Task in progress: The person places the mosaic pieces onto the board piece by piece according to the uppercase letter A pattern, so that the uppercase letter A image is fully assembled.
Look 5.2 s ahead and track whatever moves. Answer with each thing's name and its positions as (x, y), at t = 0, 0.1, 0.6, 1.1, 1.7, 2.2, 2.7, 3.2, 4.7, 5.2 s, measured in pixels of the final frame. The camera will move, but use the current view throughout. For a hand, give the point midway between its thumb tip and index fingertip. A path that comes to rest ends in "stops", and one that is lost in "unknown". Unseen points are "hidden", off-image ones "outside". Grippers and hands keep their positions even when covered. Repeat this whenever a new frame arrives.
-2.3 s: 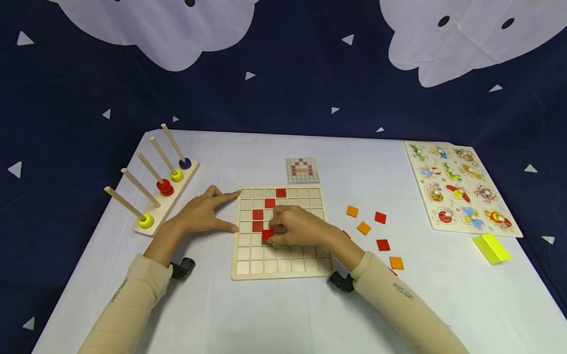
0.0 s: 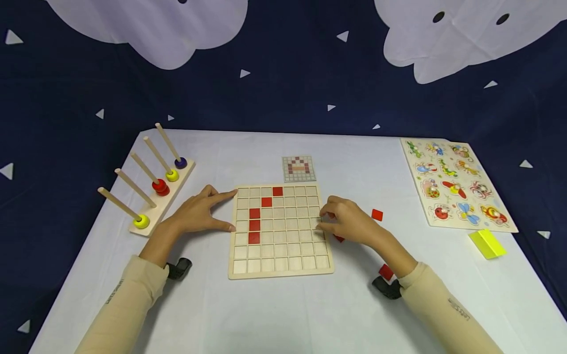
red square mosaic tile: (339, 238) (339, 238) (340, 235) (340, 232) (333, 223) (318, 211) (308, 206) (298, 202) (289, 202) (290, 201)
right hand: (319, 225) (326, 228) (341, 238) (342, 237) (335, 228) (320, 215) (309, 209) (300, 205) (290, 205) (312, 200)

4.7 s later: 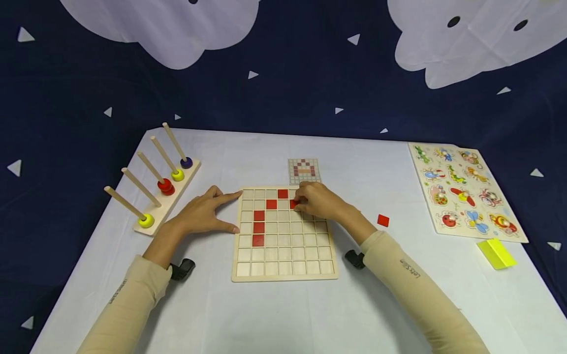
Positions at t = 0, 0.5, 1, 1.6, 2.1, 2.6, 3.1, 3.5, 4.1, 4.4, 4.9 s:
red square mosaic tile: (383, 220) hidden hidden (384, 219) (384, 220) (382, 217) (361, 210) (341, 207) (314, 211) (309, 212) (307, 215)
right hand: (295, 208) (318, 204) (356, 209) (380, 219) (388, 224) (386, 221) (365, 216) (344, 212) (318, 215) (312, 216) (310, 217)

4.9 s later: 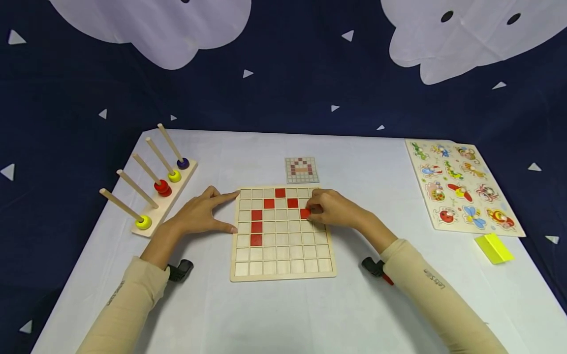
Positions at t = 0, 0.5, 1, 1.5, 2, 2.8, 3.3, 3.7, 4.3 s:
red square mosaic tile: (384, 246) (384, 246) (384, 246) (384, 246) (383, 245) (383, 244) (380, 241) (367, 237) (347, 232)
right hand: (307, 216) (307, 216) (333, 217) (363, 231) (380, 246) (386, 248) (383, 246) (369, 241) (348, 235)

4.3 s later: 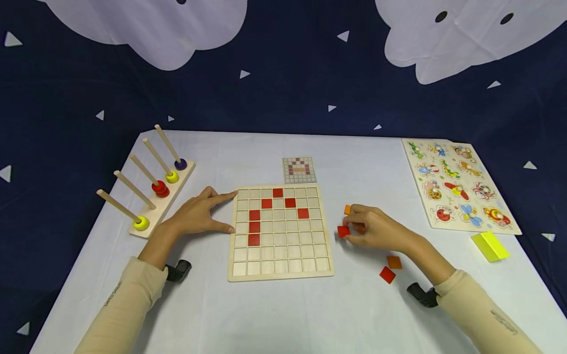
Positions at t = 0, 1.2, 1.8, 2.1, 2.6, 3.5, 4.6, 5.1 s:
red square mosaic tile: (344, 231) (308, 224) stops
red square mosaic tile: (387, 275) (387, 275) (387, 275) (387, 275) (387, 275) (387, 275) (386, 272) (377, 270)
right hand: (345, 234) (309, 228) (305, 227) (305, 228) (320, 226) (374, 261) (385, 276) (377, 275)

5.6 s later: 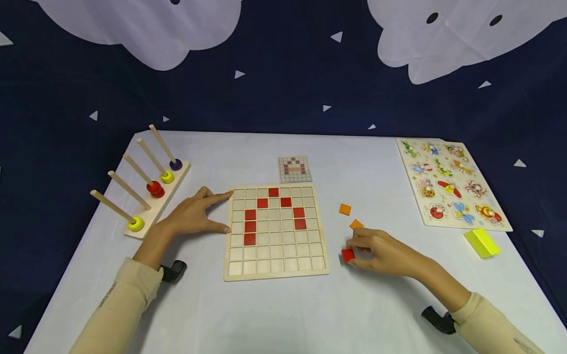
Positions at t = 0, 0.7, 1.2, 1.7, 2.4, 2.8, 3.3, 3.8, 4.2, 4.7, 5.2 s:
red square mosaic tile: (348, 255) (320, 243) (307, 237) (303, 235) stops
orange square mosaic tile: (345, 209) (345, 209) (345, 209) (345, 209) (345, 209) (345, 209) (345, 209) (345, 209) (346, 209) (339, 210) (316, 212)
right hand: (350, 259) (320, 249) (308, 241) (302, 238) (302, 239) (321, 224) (340, 212) (346, 212) (347, 212) (340, 212) (317, 215)

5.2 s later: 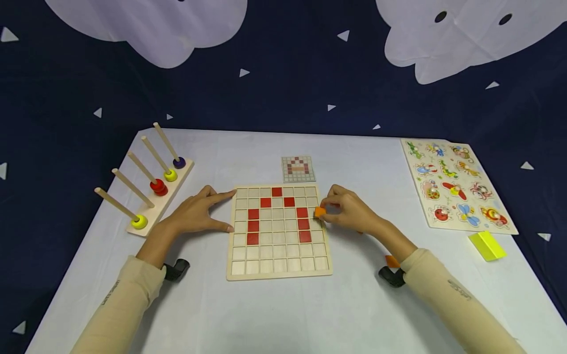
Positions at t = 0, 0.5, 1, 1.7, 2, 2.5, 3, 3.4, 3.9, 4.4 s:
orange square mosaic tile: (320, 212) (295, 214) (276, 219) (267, 224) stops
right hand: (321, 215) (297, 217) (276, 222) (267, 227) (265, 228) (269, 224) (303, 220) (331, 222) (352, 226) (363, 231)

